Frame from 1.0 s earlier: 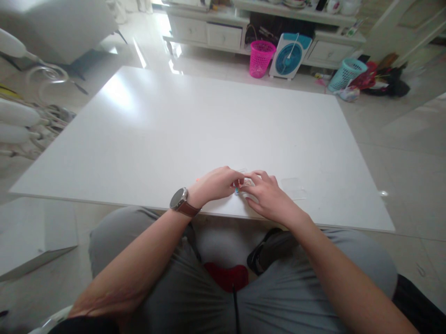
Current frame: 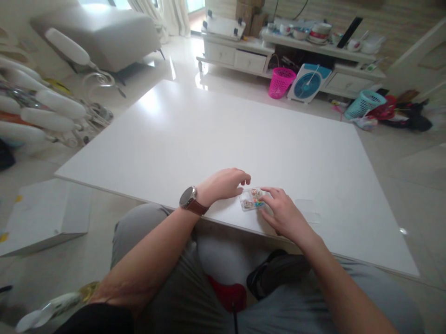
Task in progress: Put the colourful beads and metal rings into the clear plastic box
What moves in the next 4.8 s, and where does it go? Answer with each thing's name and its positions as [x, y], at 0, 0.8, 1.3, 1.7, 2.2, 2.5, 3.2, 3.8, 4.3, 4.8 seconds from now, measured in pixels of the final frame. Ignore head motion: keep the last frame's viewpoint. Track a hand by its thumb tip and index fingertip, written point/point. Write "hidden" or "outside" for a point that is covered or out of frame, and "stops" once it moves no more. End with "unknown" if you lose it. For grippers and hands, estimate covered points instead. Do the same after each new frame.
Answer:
left hand: [240, 188]/[247, 188] [217, 189]/[224, 189] [219, 187]/[225, 185] [219, 185]/[224, 184] [222, 189]/[228, 185] [223, 192]/[229, 188] [221, 190]/[230, 186] [227, 188]/[229, 191] stops
right hand: [262, 208]/[256, 201] [260, 215]/[252, 210] [316, 228]/[308, 221] [316, 210]/[308, 206] [292, 205]/[287, 203] [273, 210]/[266, 206] [273, 229]/[260, 220] stops

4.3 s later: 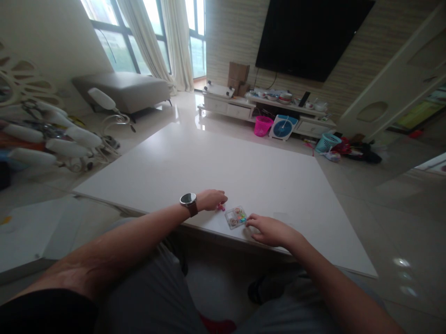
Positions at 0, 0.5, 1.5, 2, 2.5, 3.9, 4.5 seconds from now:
left hand: [217, 205]/[220, 207] [216, 206]/[220, 206] [218, 208]/[223, 204] [218, 206]/[220, 208] [226, 211]/[230, 211] [227, 218]/[228, 219] [229, 217]/[230, 216]

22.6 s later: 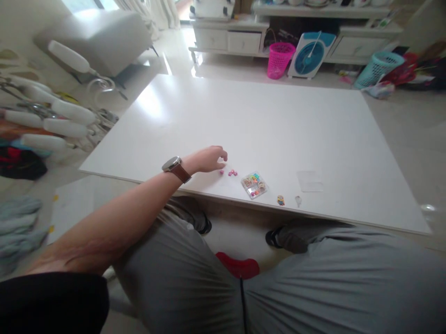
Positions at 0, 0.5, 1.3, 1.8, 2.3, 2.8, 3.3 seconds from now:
left hand: [224, 165]/[226, 163] [224, 174]/[225, 171] [247, 187]/[254, 193] [254, 193]/[256, 194] [240, 181]/[242, 182] [234, 179]/[238, 181] [235, 181]/[239, 184]

